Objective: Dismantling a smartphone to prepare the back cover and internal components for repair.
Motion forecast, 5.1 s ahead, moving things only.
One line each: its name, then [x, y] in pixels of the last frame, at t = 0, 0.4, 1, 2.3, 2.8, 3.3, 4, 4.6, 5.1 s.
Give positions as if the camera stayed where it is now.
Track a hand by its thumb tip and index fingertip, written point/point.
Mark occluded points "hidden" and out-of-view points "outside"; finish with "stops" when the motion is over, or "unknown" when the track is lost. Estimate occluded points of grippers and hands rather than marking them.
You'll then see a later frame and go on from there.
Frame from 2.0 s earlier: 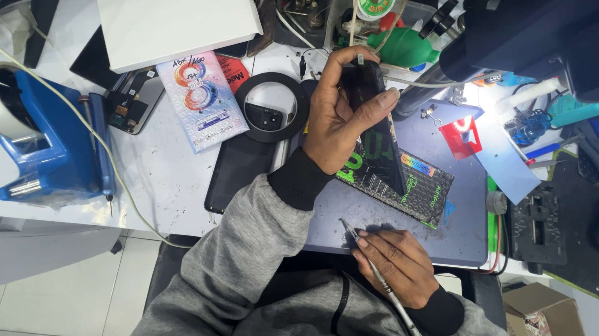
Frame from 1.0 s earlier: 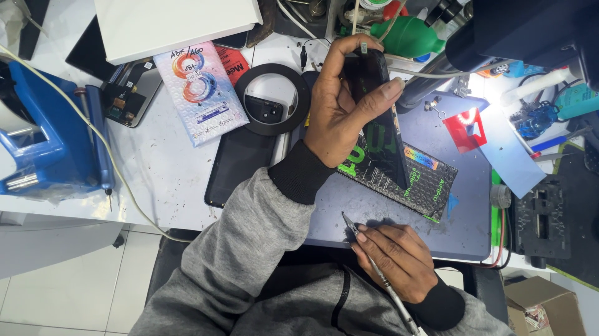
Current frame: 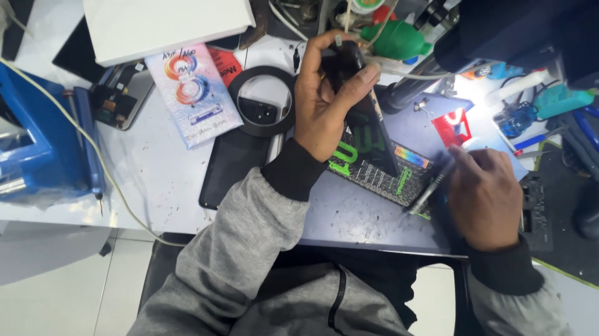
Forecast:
black smartphone: [360, 110] [357, 103] [357, 104] [381, 109] [383, 109] [382, 110] [385, 110] [373, 104] [376, 103]
silver metal precision knife: [432, 185] [426, 170] [424, 169] [470, 139] [472, 140] [471, 142] [473, 145] [429, 176] [433, 174]
left hand: [370, 73]/[353, 47] [366, 65]/[344, 40] [369, 66]/[345, 37] [386, 87]/[356, 58] [389, 86]/[357, 59] [390, 87]/[358, 59] [392, 89]/[362, 61] [371, 74]/[345, 53] [379, 72]/[346, 44]
right hand: [463, 167]/[451, 142] [348, 214]/[339, 206] [358, 211]/[346, 209] [401, 146]/[404, 122] [402, 158]/[403, 124] [401, 162]/[405, 123] [401, 171]/[408, 127] [439, 150]/[439, 155] [436, 159]/[428, 158]

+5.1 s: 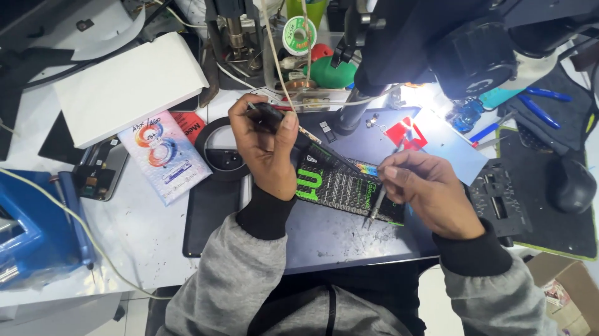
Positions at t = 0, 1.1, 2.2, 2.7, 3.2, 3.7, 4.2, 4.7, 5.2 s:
silver metal precision knife: [386, 187] [384, 193] [381, 200] [393, 172] [403, 195] [414, 191] hidden hidden hidden
left hand: [300, 116]/[269, 98] [297, 117]/[267, 98] [299, 117]/[270, 100] [306, 122]/[274, 98] [293, 112]/[270, 88] [294, 113]/[270, 83] [295, 116]/[272, 87] stops
right hand: [383, 172]/[378, 172] [361, 160]/[355, 162] [359, 163]/[359, 156] [390, 174]/[396, 192] [399, 197]/[392, 198] [411, 190]/[387, 193] [366, 184]/[358, 167] [363, 179]/[356, 168] [364, 172]/[351, 168]

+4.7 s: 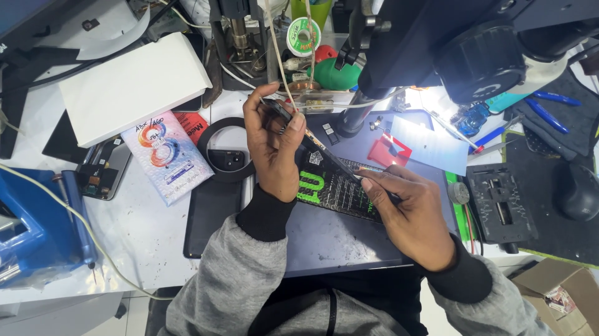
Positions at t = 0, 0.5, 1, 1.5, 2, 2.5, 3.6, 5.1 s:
black smartphone: [316, 143] [318, 144] [319, 144] [317, 145] [317, 145] [314, 148] [304, 152] [302, 147]
silver metal precision knife: hidden hidden [394, 185] [385, 179] [381, 179] [372, 167] [367, 176] [377, 170]
left hand: [299, 119]/[274, 89] [305, 121]/[276, 88] [304, 122]/[276, 88] [306, 122]/[278, 87] [307, 125]/[278, 92] [319, 135]/[280, 108] [320, 136]/[280, 112] [315, 131]/[280, 106]
right hand: [366, 182]/[358, 171] [367, 175]/[353, 171] [366, 176]/[362, 165] [358, 171]/[356, 168] [361, 170]/[358, 171] [340, 150]/[337, 151] [343, 152]/[336, 151] [338, 157]/[341, 152]

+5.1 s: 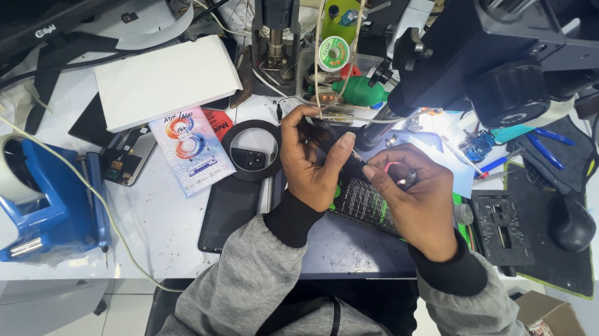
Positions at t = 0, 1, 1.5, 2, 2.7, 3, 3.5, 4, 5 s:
silver metal precision knife: [402, 180] [393, 186] [390, 192] [395, 192] [397, 189] [395, 190] [406, 194] [407, 188] [389, 191]
left hand: [352, 138]/[320, 112] [352, 142]/[319, 114] [353, 144]/[316, 117] [352, 142]/[316, 117] [352, 141]/[315, 116] [352, 140]/[315, 115] [340, 137]/[313, 114] [341, 135]/[325, 114] [349, 140]/[328, 119]
right hand: [366, 165]/[369, 161] [373, 158]/[364, 157] [372, 162]/[362, 159] [368, 159]/[363, 157] [365, 159]/[365, 154] [366, 164]/[364, 156] [386, 183]/[379, 161] [377, 181]/[375, 176] [363, 170]/[360, 171]

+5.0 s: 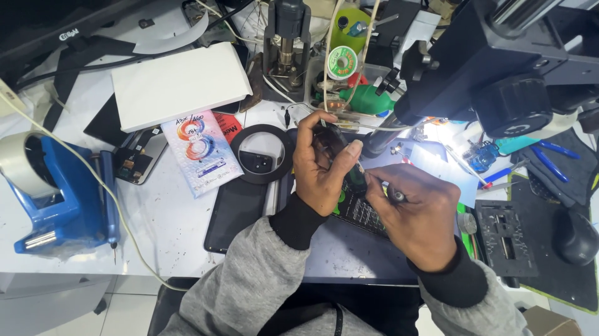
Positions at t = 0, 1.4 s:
silver metal precision knife: [396, 195] [409, 178]

